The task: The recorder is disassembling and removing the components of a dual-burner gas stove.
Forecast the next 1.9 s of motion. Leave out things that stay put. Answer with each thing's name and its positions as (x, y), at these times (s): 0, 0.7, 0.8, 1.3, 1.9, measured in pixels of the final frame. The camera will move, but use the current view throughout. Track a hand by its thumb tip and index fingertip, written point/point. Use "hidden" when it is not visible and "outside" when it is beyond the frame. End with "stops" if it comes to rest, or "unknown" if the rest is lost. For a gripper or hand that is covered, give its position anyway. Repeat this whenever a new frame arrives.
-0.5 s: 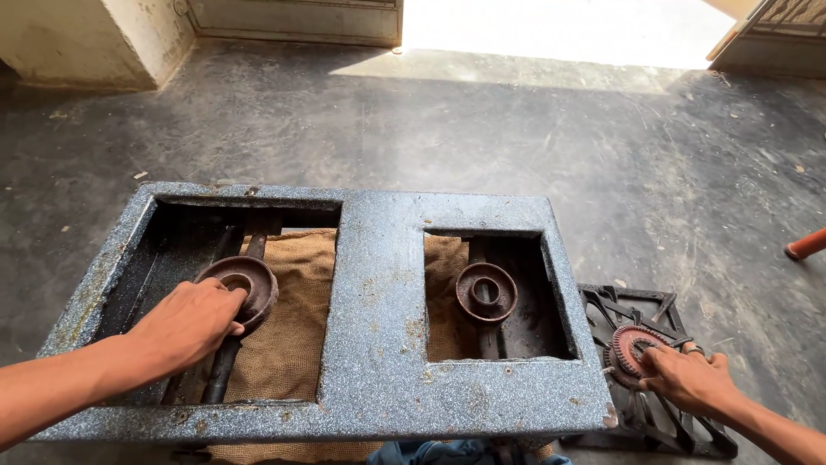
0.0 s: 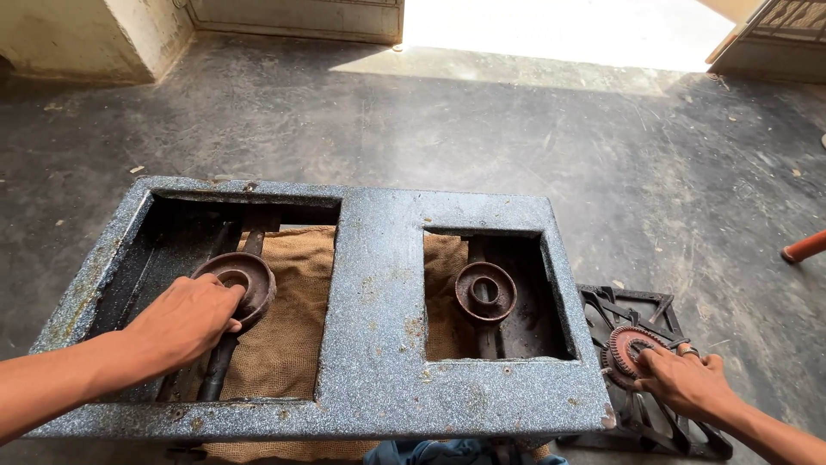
left hand: (244, 326)/(225, 307) (254, 324)/(244, 302) (251, 325)/(241, 302) (257, 326)/(239, 303) (211, 266)/(192, 269)
right hand: (636, 384)/(647, 371) (616, 249)/(625, 232) (571, 221)/(579, 203) (285, 348)/(276, 340) (278, 263)/(291, 265)

